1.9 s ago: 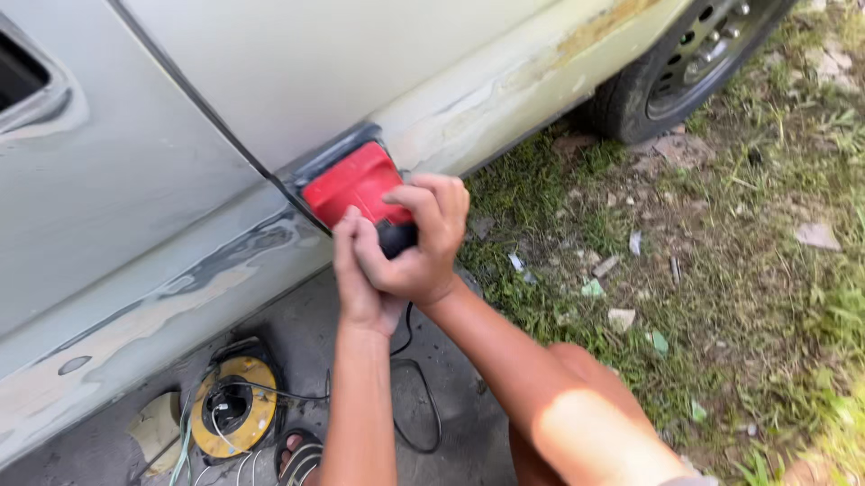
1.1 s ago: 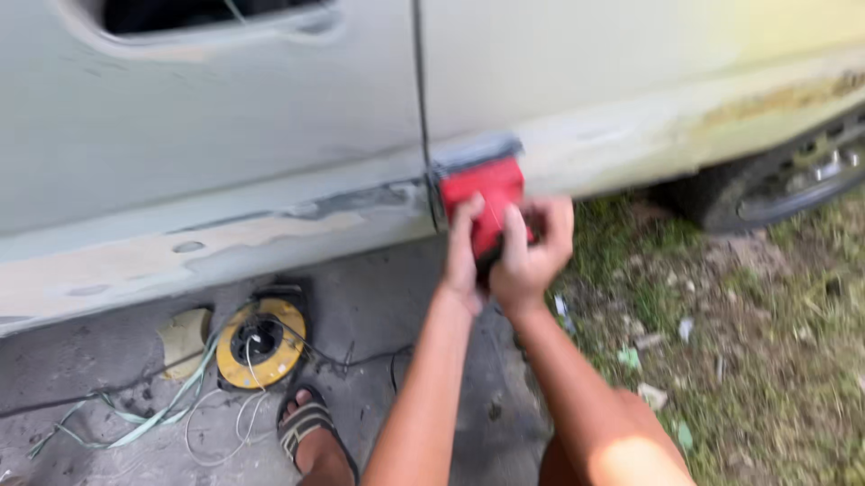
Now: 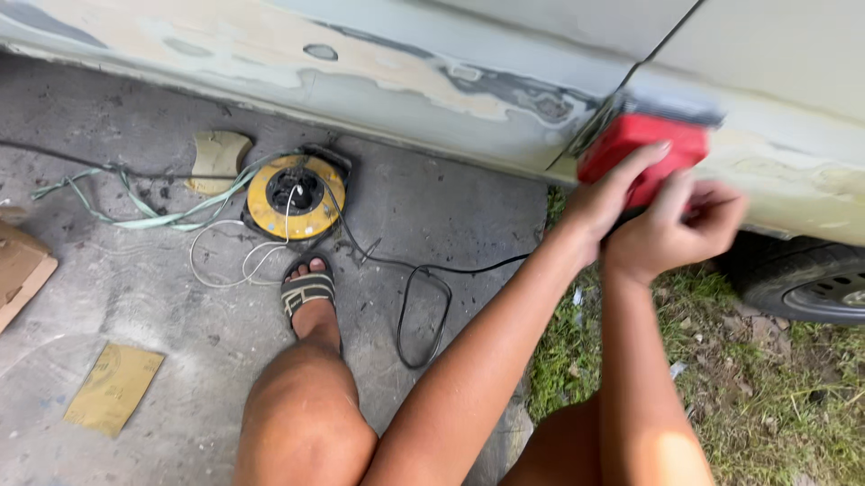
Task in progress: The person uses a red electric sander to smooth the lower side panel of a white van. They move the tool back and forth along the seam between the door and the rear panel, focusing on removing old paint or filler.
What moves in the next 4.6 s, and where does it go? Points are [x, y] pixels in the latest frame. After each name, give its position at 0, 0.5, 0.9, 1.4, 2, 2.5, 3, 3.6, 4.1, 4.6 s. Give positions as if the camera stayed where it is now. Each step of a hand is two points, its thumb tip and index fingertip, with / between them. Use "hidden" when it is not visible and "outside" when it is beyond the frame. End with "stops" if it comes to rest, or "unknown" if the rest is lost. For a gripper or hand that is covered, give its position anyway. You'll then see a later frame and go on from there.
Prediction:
red electric sander: [645, 153] [617, 173] [622, 167] [654, 146] [630, 159] [645, 155] [615, 170] [631, 163] [615, 168] [644, 156]
left hand: [661, 151]/[654, 161] [671, 160]/[611, 189] [671, 161]/[612, 173] [674, 148]/[672, 158] [655, 155]/[640, 159] [663, 156]/[658, 165] [655, 156]/[603, 182] [647, 162]/[640, 173] [636, 168]/[625, 179] [698, 141]/[642, 170]
right hand: [694, 180]/[680, 200] [647, 201]/[655, 207] [661, 194]/[664, 203] [711, 184]/[719, 198] [678, 193]/[687, 202] [699, 189]/[698, 204] [654, 200]/[656, 202] [675, 201]/[674, 207] [651, 204]/[653, 209] [695, 183]/[700, 187]

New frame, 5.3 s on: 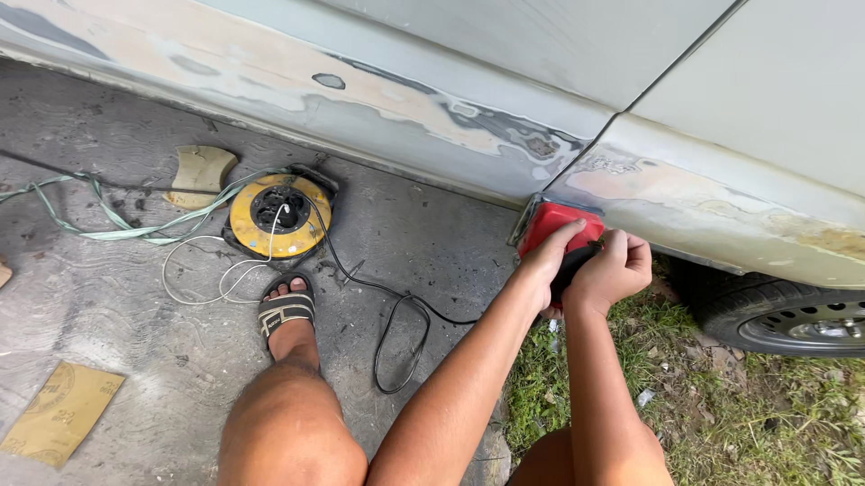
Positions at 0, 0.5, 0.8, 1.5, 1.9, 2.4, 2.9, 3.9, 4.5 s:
red electric sander: [561, 235] [640, 207] [653, 210] [612, 211] [615, 210] [596, 221] [599, 218] [584, 226] [620, 204]
left hand: [607, 220]/[565, 261] [660, 214]/[653, 219] [677, 213]/[668, 217] [672, 191]/[607, 215] [677, 186]/[620, 214] [644, 206]/[602, 222] [646, 203]/[601, 222] [634, 208]/[584, 230] [657, 179]/[623, 207]
right hand: [610, 238]/[609, 241] [691, 245]/[682, 247] [714, 246]/[696, 250] [650, 241]/[630, 246] [655, 243]/[633, 245] [609, 235]/[609, 250] [625, 228]/[620, 247] [600, 236]/[599, 252] [659, 211]/[650, 237]

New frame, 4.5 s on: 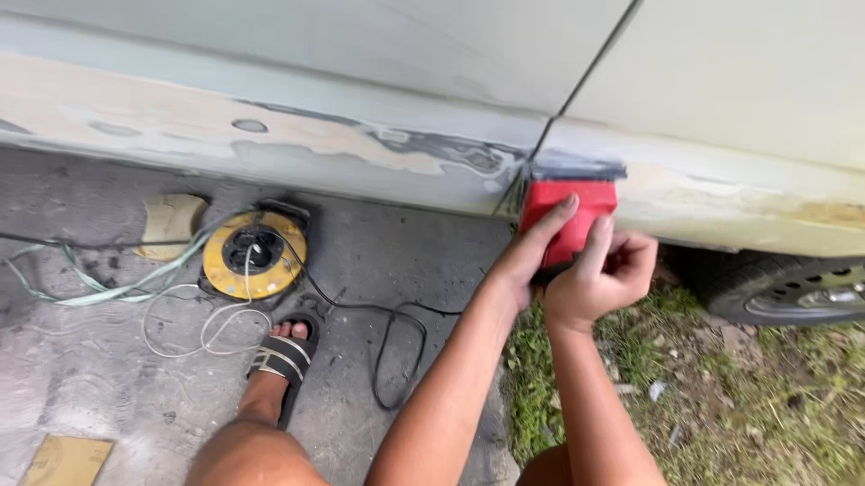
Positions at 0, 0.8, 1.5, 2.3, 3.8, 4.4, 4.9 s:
red electric sander: [568, 213] [617, 192] [553, 214] [567, 200] [561, 196] [547, 198] [585, 206]
left hand: [593, 188]/[577, 213] [662, 257]/[616, 289] [571, 288]/[498, 266] [584, 275]/[504, 249] [582, 268]/[502, 245] [569, 271]/[488, 250] [606, 274]/[528, 247]
right hand: [610, 216]/[605, 244] [761, 157]/[702, 178] [590, 249]/[570, 246] [619, 247]/[581, 228] [616, 231]/[579, 233] [602, 232]/[570, 235] [643, 243]/[608, 245]

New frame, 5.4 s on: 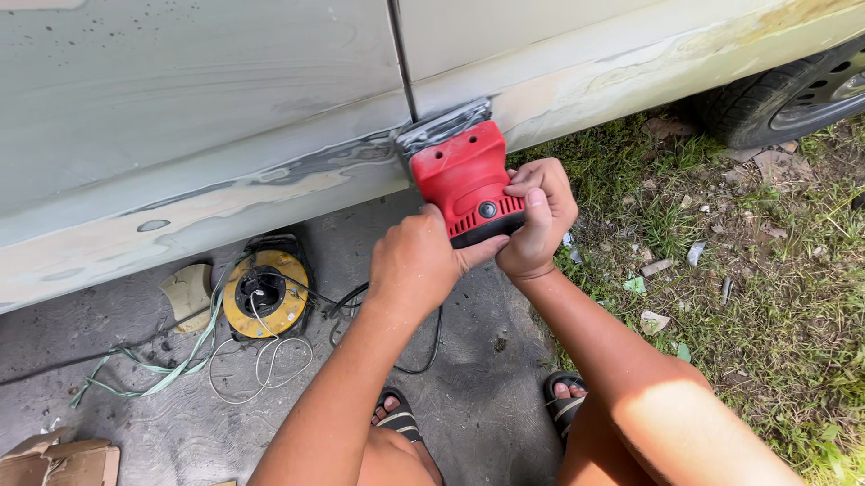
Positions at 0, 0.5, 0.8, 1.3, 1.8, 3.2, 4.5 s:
red electric sander: [461, 174] [440, 181] [444, 181] [456, 177] [448, 176] [476, 170] [465, 171]
left hand: [505, 239]/[436, 237] [488, 247]/[418, 246] [485, 248]/[416, 243] [510, 242]/[439, 244] [482, 243]/[414, 234] [510, 237]/[450, 228] [496, 231]/[442, 234]
right hand: [533, 190]/[509, 197] [511, 197]/[488, 203] [514, 200]/[488, 203] [534, 188]/[503, 192] [524, 195]/[494, 200] [549, 181]/[526, 193] [525, 179]/[517, 197]

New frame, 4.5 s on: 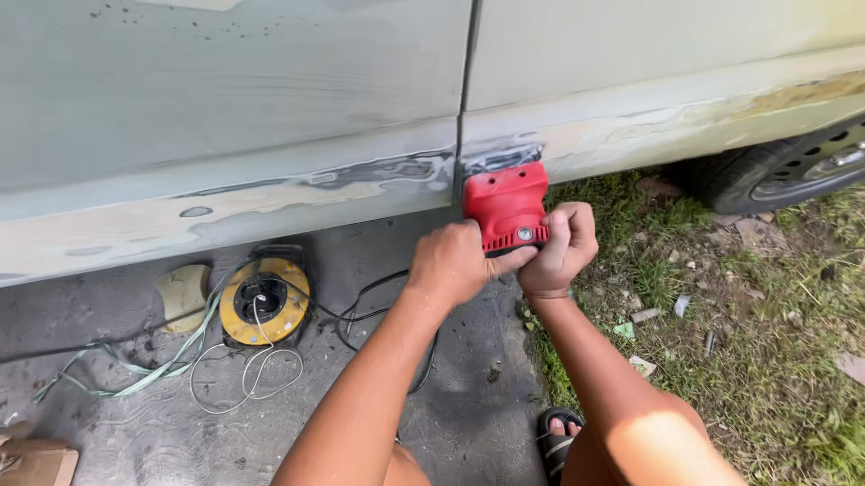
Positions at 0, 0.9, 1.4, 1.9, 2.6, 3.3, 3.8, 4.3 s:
left hand: [535, 255]/[476, 254] [542, 259]/[479, 257] [545, 245]/[475, 250] [537, 258]/[475, 260] [540, 249]/[474, 263] [542, 240]/[479, 252] [527, 253]/[470, 263] [546, 235]/[478, 251]
right hand: [558, 214]/[546, 230] [555, 219]/[553, 231] [572, 213]/[563, 228] [552, 221]/[547, 237] [558, 224]/[554, 238] [549, 209]/[563, 224] [547, 219]/[546, 233] [561, 210]/[564, 224]

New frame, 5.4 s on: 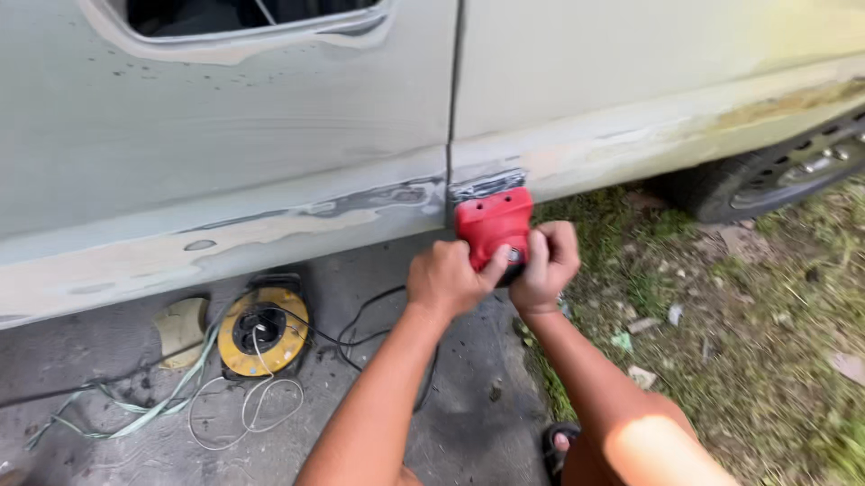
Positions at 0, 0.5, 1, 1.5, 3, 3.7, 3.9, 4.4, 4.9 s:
red electric sander: [493, 225] [497, 230] [494, 210] [488, 224] [486, 222] [480, 231] [490, 208] [490, 220] [481, 226]
left hand: [505, 252]/[465, 277] [514, 246]/[473, 274] [502, 234]/[463, 272] [493, 249]/[463, 280] [490, 240]/[459, 271] [485, 252]/[456, 281] [494, 230]/[464, 263] [489, 240]/[462, 269] [484, 246]/[455, 273]
right hand: [536, 231]/[531, 241] [593, 229]/[552, 240] [548, 231]/[540, 235] [526, 238]/[520, 245] [531, 227]/[525, 226] [517, 241]/[516, 244] [546, 220]/[543, 215] [539, 230]/[536, 230] [526, 233]/[521, 238]

